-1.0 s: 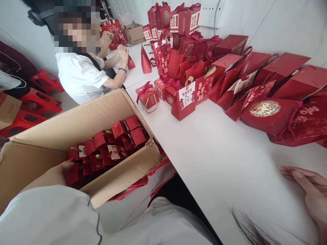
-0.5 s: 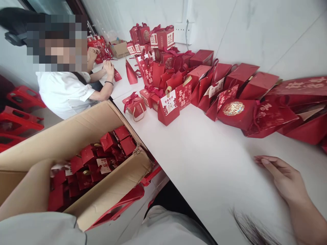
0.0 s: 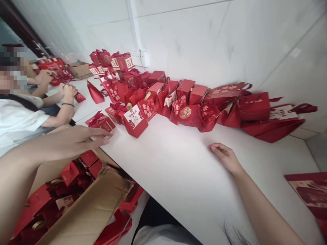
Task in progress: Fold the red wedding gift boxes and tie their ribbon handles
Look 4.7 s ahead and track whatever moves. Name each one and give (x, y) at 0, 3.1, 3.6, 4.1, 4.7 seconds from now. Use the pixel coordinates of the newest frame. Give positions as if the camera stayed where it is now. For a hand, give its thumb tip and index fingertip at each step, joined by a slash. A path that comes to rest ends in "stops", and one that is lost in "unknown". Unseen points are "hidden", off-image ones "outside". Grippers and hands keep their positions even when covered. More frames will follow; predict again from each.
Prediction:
red triangular gift box with white cartoon label and window: hidden (219, 146) (215, 144) (212, 149) (228, 156)

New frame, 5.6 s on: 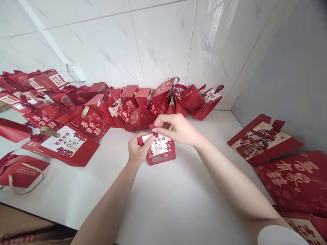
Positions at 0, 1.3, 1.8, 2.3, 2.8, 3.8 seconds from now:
left hand: (154, 137)/(153, 136) (146, 137)/(146, 138) (153, 140)/(153, 140) (152, 142)/(151, 140) (152, 143)/(151, 142) (155, 141)/(152, 141)
right hand: (155, 130)/(157, 132) (156, 138)/(160, 138) (162, 138)/(163, 141) (163, 138)/(166, 140) (165, 141)/(168, 140) (161, 137)/(164, 141)

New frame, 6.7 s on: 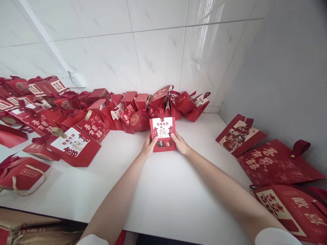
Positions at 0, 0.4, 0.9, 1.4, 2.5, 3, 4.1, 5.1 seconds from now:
red triangular gift box with white cartoon label and window: (163, 134) (164, 133) (166, 132) (165, 133) (165, 133) (165, 133) (169, 136) (170, 131)
left hand: (157, 136)/(156, 130) (154, 134)/(154, 129) (155, 135)/(159, 134) (159, 144)/(158, 140) (158, 148)/(155, 145) (159, 146)/(156, 143) (162, 143)/(160, 140) (169, 147)/(165, 133)
right hand: (171, 134)/(167, 129) (171, 134)/(170, 131) (173, 140)/(170, 136) (178, 136)/(179, 137) (176, 145)/(177, 142) (176, 146)/(177, 143) (179, 141)/(179, 140) (179, 136)/(180, 138)

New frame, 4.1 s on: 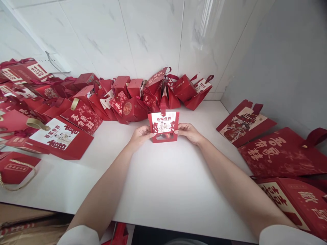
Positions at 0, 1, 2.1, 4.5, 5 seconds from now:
red triangular gift box with white cartoon label and window: (164, 127) (166, 121) (164, 121) (162, 120) (162, 119)
left hand: (156, 134)/(155, 131) (164, 139)/(160, 124) (157, 138)/(155, 141) (158, 134)/(155, 137) (158, 136)/(156, 137)

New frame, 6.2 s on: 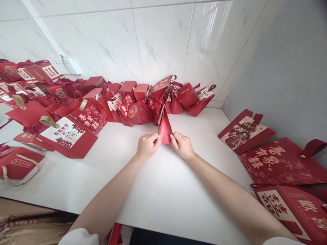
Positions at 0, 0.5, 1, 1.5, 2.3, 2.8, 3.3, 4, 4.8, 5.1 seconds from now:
left hand: (157, 136)/(154, 145) (163, 139)/(158, 147) (158, 135)/(153, 142) (157, 133)/(154, 138) (156, 131)/(154, 135) (153, 129)/(155, 134) (154, 130)/(154, 128) (160, 135)/(162, 127) (159, 135)/(161, 125) (166, 140)/(160, 123)
right hand: (172, 136)/(174, 143) (173, 134)/(178, 142) (176, 134)/(177, 141) (174, 131)/(175, 129) (178, 127)/(177, 132) (177, 127)/(178, 135) (177, 127)/(179, 136) (179, 126)/(175, 133) (179, 127)/(178, 135) (176, 132)/(177, 136)

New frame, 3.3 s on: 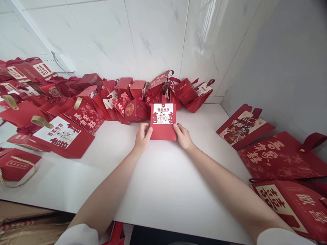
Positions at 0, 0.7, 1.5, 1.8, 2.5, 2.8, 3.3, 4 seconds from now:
red triangular gift box with white cartoon label and window: (163, 122) (165, 122) (165, 122) (166, 122) (160, 125) (162, 124) (168, 123) (175, 122)
left hand: (151, 128)/(152, 126) (157, 133)/(159, 125) (157, 133)/(158, 123) (164, 138)/(158, 120) (155, 132)/(158, 123) (154, 131)/(159, 124) (162, 137)/(155, 121) (165, 140)/(165, 134)
right hand: (174, 124)/(177, 133) (177, 123)/(173, 130) (177, 124)/(176, 132) (174, 130)/(175, 134) (167, 134)/(171, 118) (168, 133)/(168, 119) (180, 122)/(171, 122) (182, 122)/(179, 124)

